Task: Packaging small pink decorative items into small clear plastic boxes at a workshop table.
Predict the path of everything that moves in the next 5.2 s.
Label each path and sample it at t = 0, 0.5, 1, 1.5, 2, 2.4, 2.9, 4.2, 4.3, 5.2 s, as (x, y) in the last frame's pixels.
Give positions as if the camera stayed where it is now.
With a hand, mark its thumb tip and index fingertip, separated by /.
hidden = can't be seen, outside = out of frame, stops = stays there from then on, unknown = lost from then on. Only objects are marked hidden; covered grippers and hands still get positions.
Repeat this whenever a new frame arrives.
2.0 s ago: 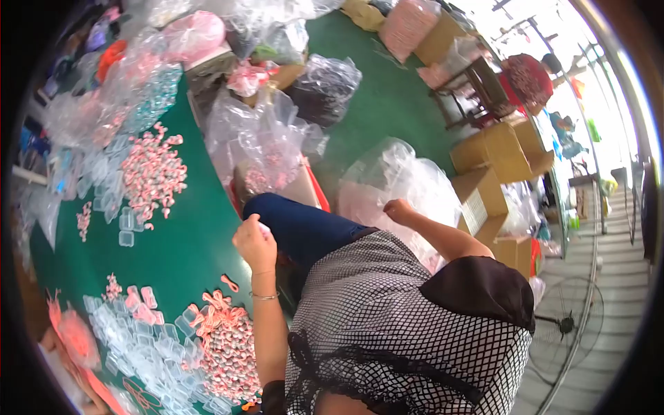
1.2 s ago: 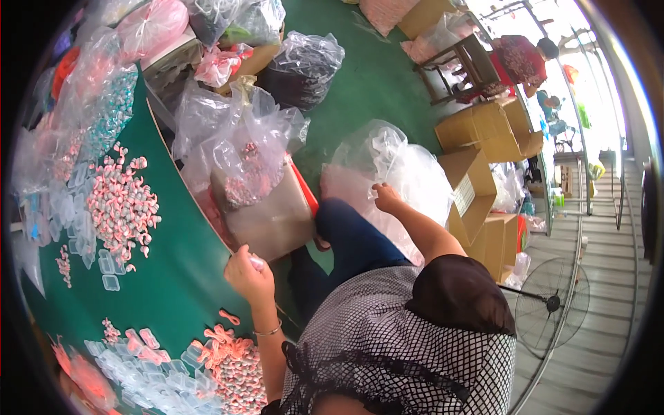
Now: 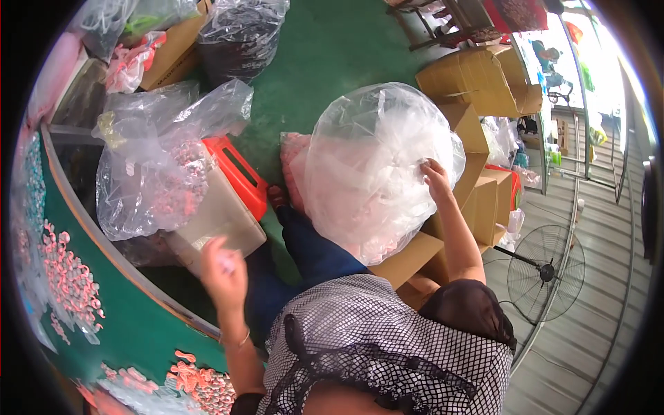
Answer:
large translucent plastic sack: (376, 171) (362, 169) (377, 173) (368, 165) (396, 179) (399, 183) (253, 394) stops
small clear plastic bag: hidden hidden hidden hidden hidden hidden (328, 182) (165, 368) (158, 369) (108, 369)
clear box filled with pink items: (225, 264) (295, 200) (344, 158) (345, 144) (330, 142) (336, 166) hidden hidden hidden (162, 372)
left hand: (236, 254)/(223, 239) (349, 176)/(355, 163) (347, 159)/(351, 141) (353, 147)/(353, 125) (342, 145)/(341, 126) (343, 170)/(348, 149) (317, 190)/(311, 166) (156, 363)/(144, 357) (154, 379)/(145, 375) (167, 407)/(147, 407)
right hand: (421, 166)/(418, 159) (397, 186)/(400, 171) (415, 216)/(417, 205) (404, 205)/(399, 196) (446, 218)/(442, 213) (432, 213)/(426, 215) (343, 167)/(327, 171) (156, 367)/(134, 374) (143, 357)/(118, 351) (137, 379)/(88, 356)

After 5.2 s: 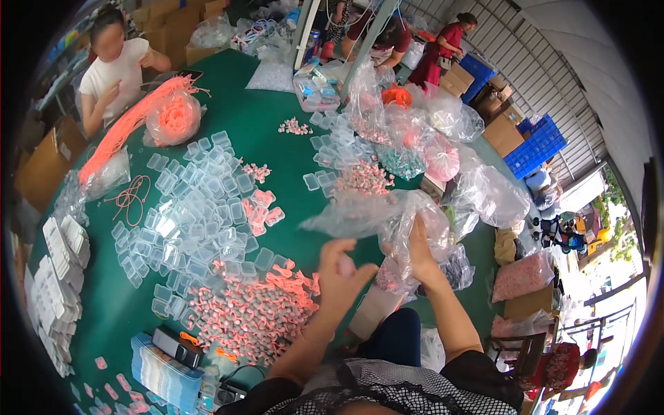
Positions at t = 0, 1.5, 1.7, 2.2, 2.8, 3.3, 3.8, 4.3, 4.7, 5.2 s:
small clear plastic bag: (384, 223) (328, 233) (330, 232) (307, 216) (190, 209) (194, 215) (197, 217) (183, 225) (186, 218) (188, 221)
clear box filled with pink items: (345, 266) hidden hidden (315, 230) (186, 220) (186, 220) (186, 220) hidden hidden hidden
first handful of filled clear boxes: (259, 202) (259, 202) (259, 202) hidden hidden (258, 218) (245, 200) (177, 227) stops
second handful of filled clear boxes: hidden hidden hidden hidden hidden hidden (257, 229) (257, 229) (257, 229) (242, 203)
left hand: (370, 268)/(350, 241) (337, 250)/(337, 243) (337, 271)/(333, 254) (323, 236)/(300, 201) (154, 212)/(155, 204) (181, 229)/(153, 222) (178, 230)/(162, 222) (162, 236)/(151, 234) (169, 237)/(147, 236) (173, 241)/(151, 237)
right hand: (380, 249)/(397, 212) (349, 205)/(345, 207) (343, 186)/(341, 185) (325, 172)/(319, 172) (234, 211)/(210, 203) (274, 226)/(262, 212) (250, 202)/(244, 191) (205, 216)/(201, 209) (269, 219)/(270, 201) (259, 205)/(250, 193)

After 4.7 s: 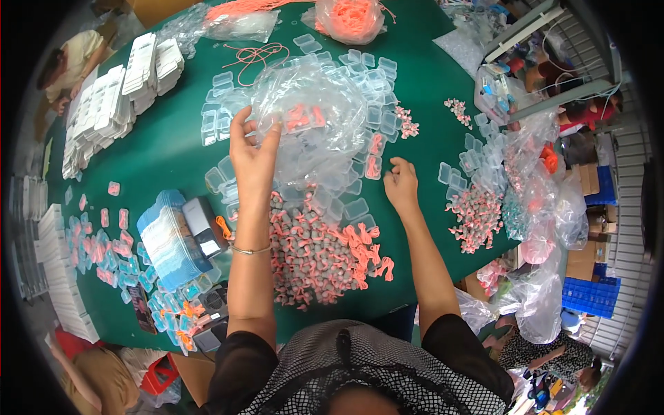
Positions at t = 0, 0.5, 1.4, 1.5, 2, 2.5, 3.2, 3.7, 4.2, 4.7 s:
small clear plastic bag: (309, 119) (309, 123) (309, 123) (308, 123) (315, 126) (302, 125) (290, 140) stops
second handful of filled clear boxes: (375, 156) (376, 147) (387, 169) (388, 167) (388, 179) (322, 129) (306, 130) stops
small clear hinged box: hidden hidden hidden hidden hidden hidden (355, 170) (396, 176) stops
left hand: (279, 126)/(252, 108) (279, 133)/(256, 113) (279, 135)/(261, 114) (279, 136)/(261, 116) (286, 140)/(269, 118) (288, 143)/(269, 120) (346, 207)/(350, 198) (378, 189)/(383, 178) (395, 139)/(393, 133) (393, 144)/(394, 138)
right hand: (380, 175)/(392, 160) (380, 156)/(380, 138) (385, 174)/(393, 166) (383, 170)/(390, 163) (378, 175)/(382, 168) (311, 110)/(309, 108) (361, 179)/(364, 173) (399, 193)/(400, 188) (438, 159)/(436, 156) (465, 127)/(467, 127)

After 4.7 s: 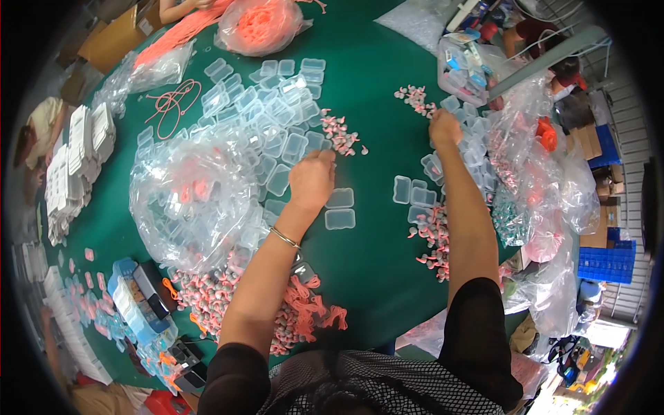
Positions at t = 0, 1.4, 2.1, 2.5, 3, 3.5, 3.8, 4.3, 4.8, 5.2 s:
handful of pink cord bundles: hidden hidden hidden hidden (270, 28) (280, 4) (324, 31) (342, 111) (344, 115) (347, 123)
left hand: (330, 164)/(329, 158) (332, 219)/(335, 208) (336, 208)/(337, 197) (347, 223)/(347, 201) (350, 220)/(349, 201) (347, 220)/(348, 202) (341, 214)/(341, 201) (337, 208)/(338, 199) stops
right hand: (431, 117)/(435, 116) (362, 213)/(358, 207) (335, 90)/(329, 78) (262, 40)/(257, 19) (270, 43)/(267, 30) (283, 3)/outside (325, 37)/(323, 19) (351, 124)/(349, 99) (350, 129)/(355, 90) (362, 135)/(371, 104)

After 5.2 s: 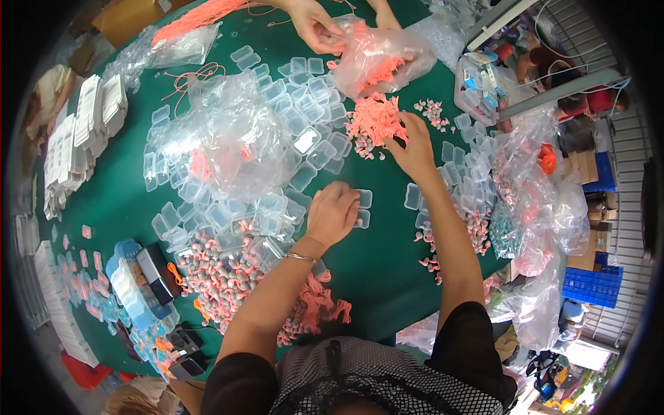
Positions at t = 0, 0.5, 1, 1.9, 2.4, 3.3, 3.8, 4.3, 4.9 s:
small clear plastic bag: (230, 139) (230, 139) (230, 139) (230, 139) (230, 139) (230, 139) (230, 139) (230, 139) (215, 135)
small clear hinged box: (363, 209) (363, 208) (360, 208) (360, 208) (358, 208) (362, 216) (361, 211) (370, 177) (234, 158)
small coiled pink cord: hidden (394, 146) (393, 143) (370, 203) (360, 214) hidden hidden hidden hidden
left hand: (356, 204)/(356, 197) (356, 206)/(355, 195) (348, 186)/(350, 177) (365, 215)/(365, 203) (347, 214)/(352, 206) (354, 222)/(355, 199) (355, 212)/(353, 203) (353, 207)/(346, 186) (226, 167)/(210, 161)
right hand: (385, 140)/(398, 112) (394, 152)/(396, 140) (397, 149)/(397, 139) (375, 200)/(376, 192) (366, 217)/(367, 209) (366, 216)/(367, 201) (363, 212)/(363, 200) (373, 180)/(375, 165) (246, 159)/(245, 145)

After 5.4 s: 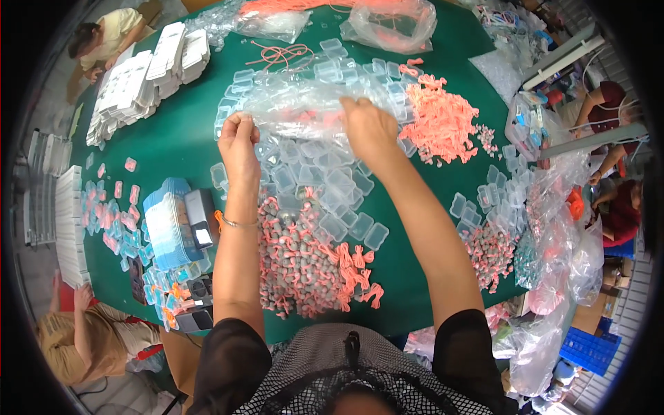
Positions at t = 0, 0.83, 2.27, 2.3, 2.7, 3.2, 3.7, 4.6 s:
small clear plastic bag: (303, 112) (322, 110) stops
small clear hinged box: hidden (393, 153) (419, 191) stops
small pink and grey earplug pieces: hidden hidden (421, 159) (419, 161) (396, 190) (404, 196) (418, 200) (417, 202)
left hand: (248, 114)/(252, 118) (384, 171)/(388, 154) (421, 176)/(422, 171) (418, 178)/(419, 173) (410, 191)/(409, 188) (408, 201)/(408, 192) (412, 203)/(417, 195) (412, 209)/(416, 190)
right hand: (340, 118)/(344, 106) (388, 172)/(401, 150) (481, 147)/(484, 145) (479, 145)/(482, 142) (480, 151)/(483, 148) (480, 150)/(482, 145) (425, 203)/(425, 200) (445, 153)/(451, 147)

